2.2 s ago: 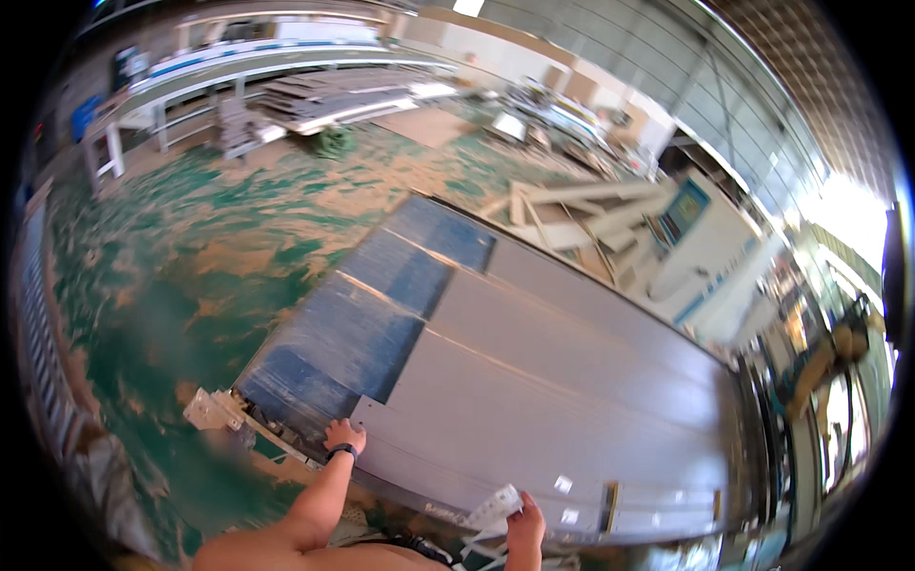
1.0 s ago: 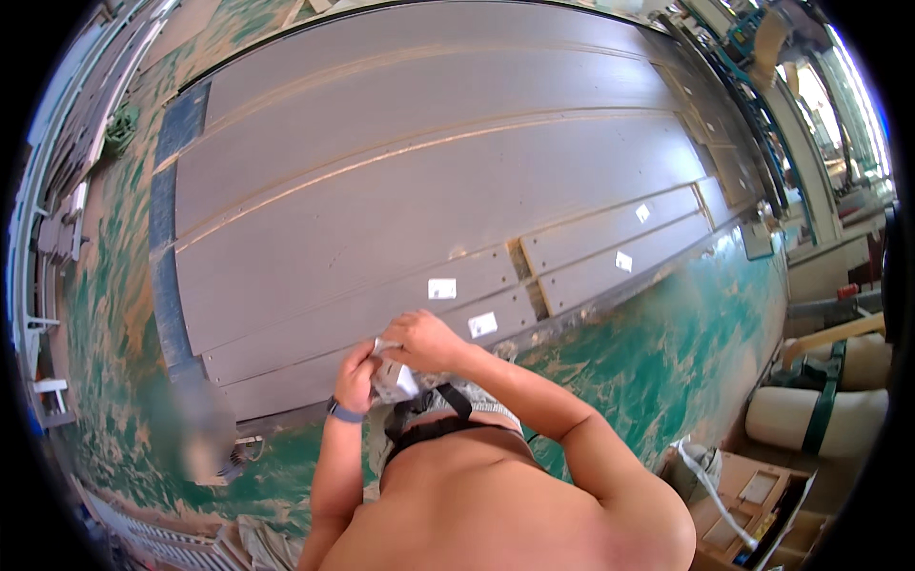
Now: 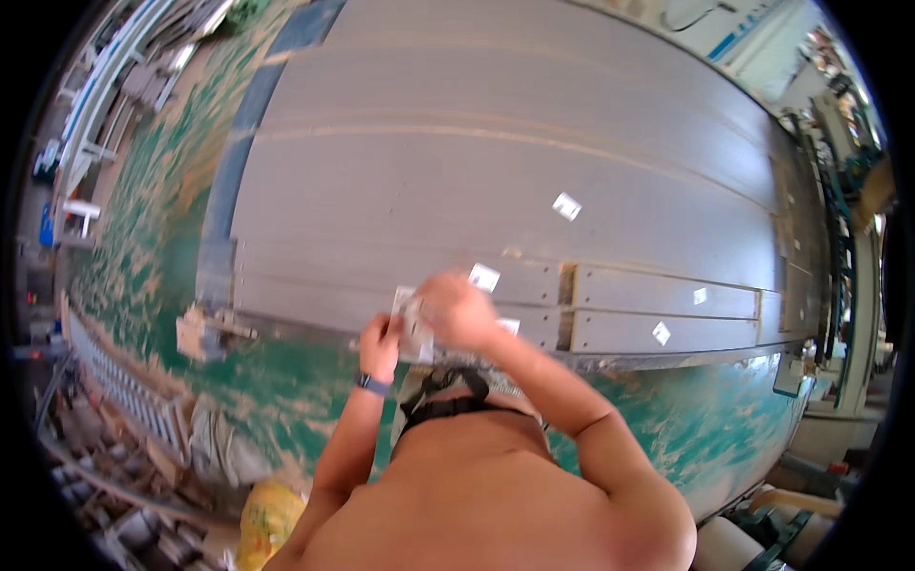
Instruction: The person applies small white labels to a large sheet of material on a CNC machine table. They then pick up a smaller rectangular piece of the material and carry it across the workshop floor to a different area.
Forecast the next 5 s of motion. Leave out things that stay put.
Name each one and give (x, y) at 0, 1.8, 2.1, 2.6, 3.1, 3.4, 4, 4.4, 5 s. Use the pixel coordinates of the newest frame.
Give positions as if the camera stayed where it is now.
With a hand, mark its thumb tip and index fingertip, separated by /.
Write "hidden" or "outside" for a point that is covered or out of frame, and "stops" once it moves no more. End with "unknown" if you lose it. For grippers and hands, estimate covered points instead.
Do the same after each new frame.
long white strip of labels: (412, 328) (422, 325) (418, 331) (419, 335) (435, 327) (447, 313) (439, 329) (441, 325) (414, 267)
left hand: (394, 316)/(398, 325) (422, 295)/(427, 288) (411, 282)/(413, 282) (414, 294)/(414, 280) (434, 285)/(429, 277) (425, 283)/(438, 270) (437, 270)/(439, 269) (443, 261)/(443, 253) (416, 241)/(412, 228)
right hand: (432, 307)/(430, 293) (457, 263)/(457, 253) (438, 264)/(438, 253) (429, 264)/(433, 265) (475, 251)/(475, 251) (462, 262)/(458, 247) (449, 253)/(452, 249) (449, 243)/(452, 239) (498, 34)/(501, 39)

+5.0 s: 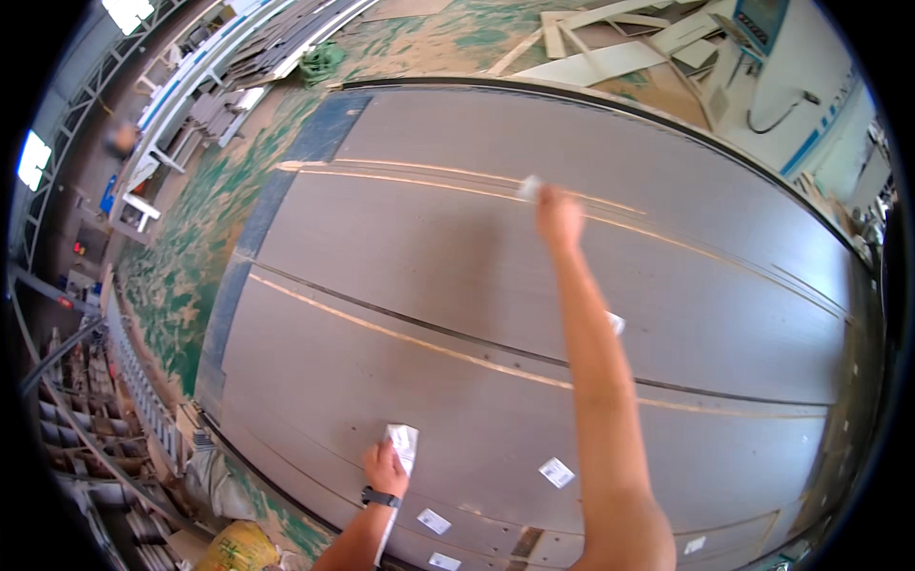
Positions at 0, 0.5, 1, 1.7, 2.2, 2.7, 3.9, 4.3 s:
long white strip of labels: (400, 454) (409, 458) (419, 442) outside outside outside stops
narrow grey board: (332, 502) (332, 502) (332, 502) (332, 502) (332, 502) (332, 502) (354, 469) (394, 518)
small white label: (529, 187) (567, 173) stops
left hand: (393, 454)/(391, 441) (399, 456)/(397, 445) (403, 441)/(406, 435) outside outside (236, 415)/(237, 404) (238, 378)/(229, 359) (250, 395)/(237, 375)
right hand: (543, 192)/(548, 197) (541, 225)/(557, 203) (407, 536)/(414, 518) outside outside outside (489, 527)/(519, 534) outside

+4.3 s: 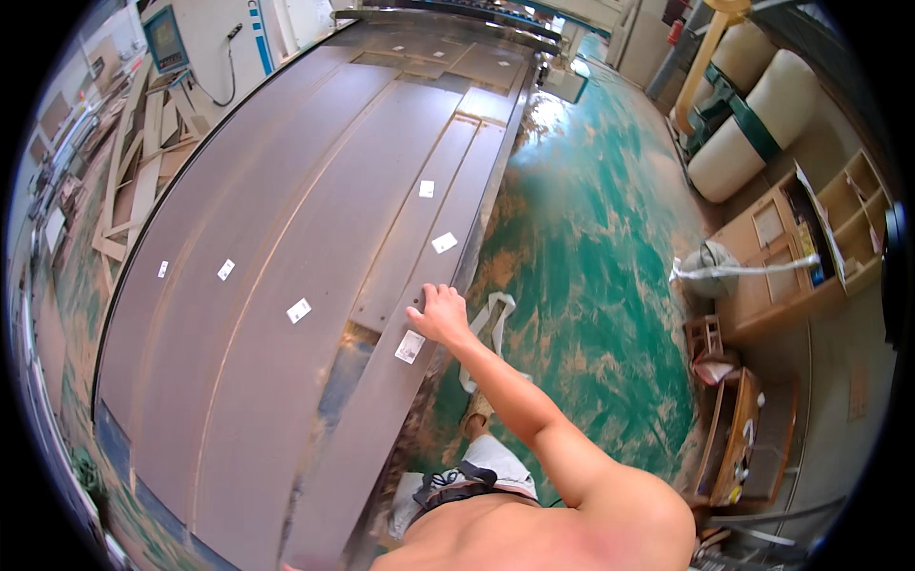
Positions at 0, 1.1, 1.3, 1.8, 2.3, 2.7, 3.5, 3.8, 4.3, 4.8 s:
narrow grey board: (457, 214) (457, 214) (457, 214) (464, 211) (465, 195) (434, 208) (429, 208) (448, 223) (466, 263) (464, 329)
narrow grey board: (360, 443) (421, 219) (423, 225) (419, 230) (419, 230) hidden hidden hidden hidden hidden
left hand: (284, 559)/outside (352, 331)/(328, 349) (359, 358)/(346, 385) (384, 368)/(388, 389) (379, 328)/(383, 346) (348, 365)/(346, 388) (349, 334)/(342, 357) (378, 334)/(375, 367) (461, 385)/(460, 418) (455, 404)/(447, 422)
right hand: (414, 309)/(430, 288) (461, 124)/(465, 119) (461, 124)/(458, 119) (492, 130)/(486, 119) (497, 150)/(471, 142) (471, 153)/(443, 149) (456, 122)/(463, 124) (466, 122)/(471, 124) (444, 125)/(441, 130) (377, 286)/(375, 289)

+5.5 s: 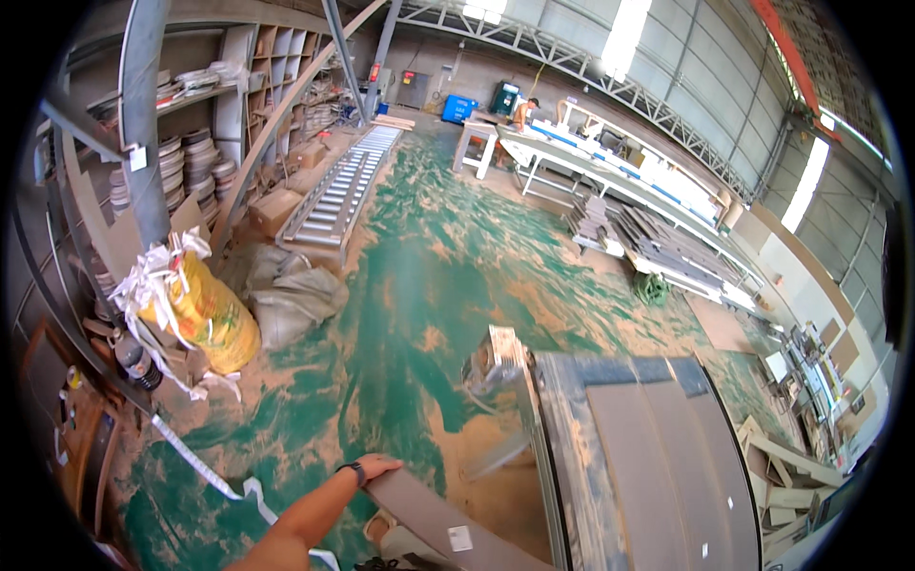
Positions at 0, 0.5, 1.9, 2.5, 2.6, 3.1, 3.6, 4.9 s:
narrow grey board: (465, 542) (389, 299) (424, 140) (435, 125) (433, 120) (424, 111) (426, 107) (424, 95)
left hand: (406, 461)/(392, 463) (283, 313)/(281, 323) (379, 161)/(374, 169) (408, 144)/(404, 151) (400, 139)/(398, 144) (393, 125)/(391, 130) (402, 123)/(400, 127) (404, 108)/(399, 111)
right hand: (627, 546)/(617, 549) (554, 354)/(549, 365) (491, 188)/(490, 197) (485, 162)/(485, 168) (482, 157)/(482, 163) (465, 141)/(465, 146) (466, 136)/(465, 140) (453, 117)/(453, 120)

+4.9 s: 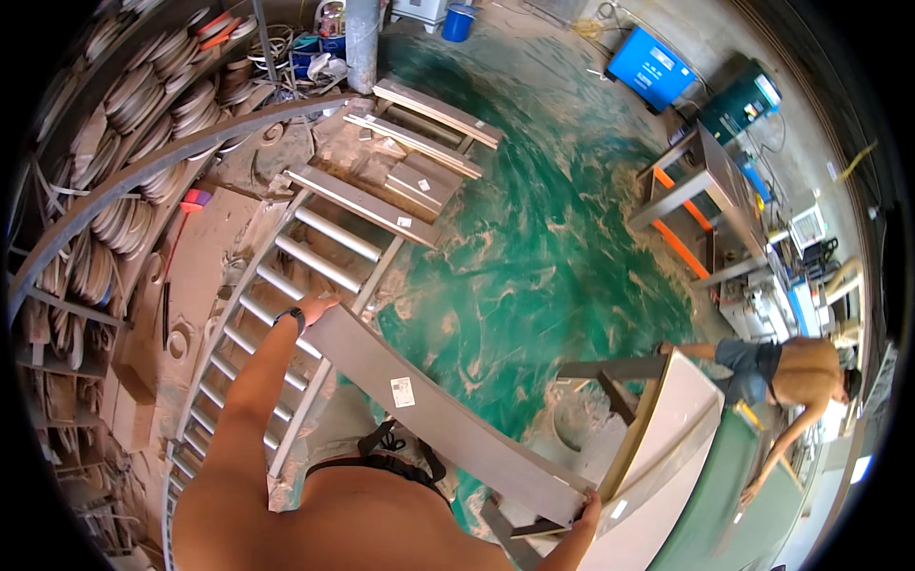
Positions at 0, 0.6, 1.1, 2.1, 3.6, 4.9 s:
narrow grey board: (440, 418) (421, 169) (383, 180) (427, 187) hidden hidden
left hand: (339, 297)/(320, 292) (338, 181)/(320, 191) (327, 170)/(314, 150) (513, 289)/(522, 311) outside unknown
right hand: (592, 488)/(584, 484) (563, 297)/(557, 307) (482, 247)/(474, 254) (502, 299)/(515, 299) (322, 560)/(320, 551) outside

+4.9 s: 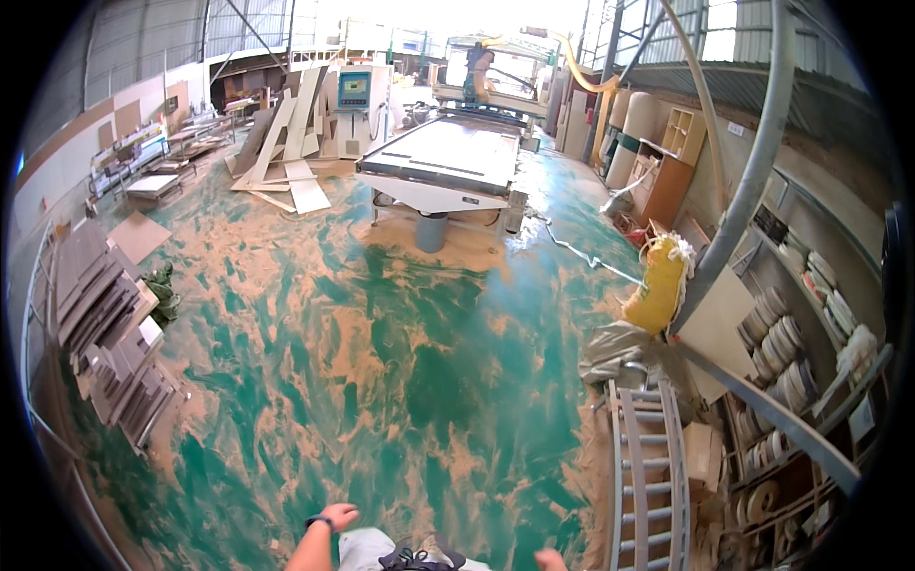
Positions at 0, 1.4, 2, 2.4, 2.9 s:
wide grey panel: (486, 154) (486, 154) (486, 154) (469, 162) (474, 166)
left hand: (357, 513)/(354, 507) (363, 285)/(360, 292) (415, 186)/(413, 188) (442, 174)/(442, 175) (454, 173)/(450, 169)
right hand: (532, 552)/(536, 550) (459, 246)/(460, 249) (462, 190)/(464, 187) (472, 178)/(472, 173) (485, 182)/(490, 180)

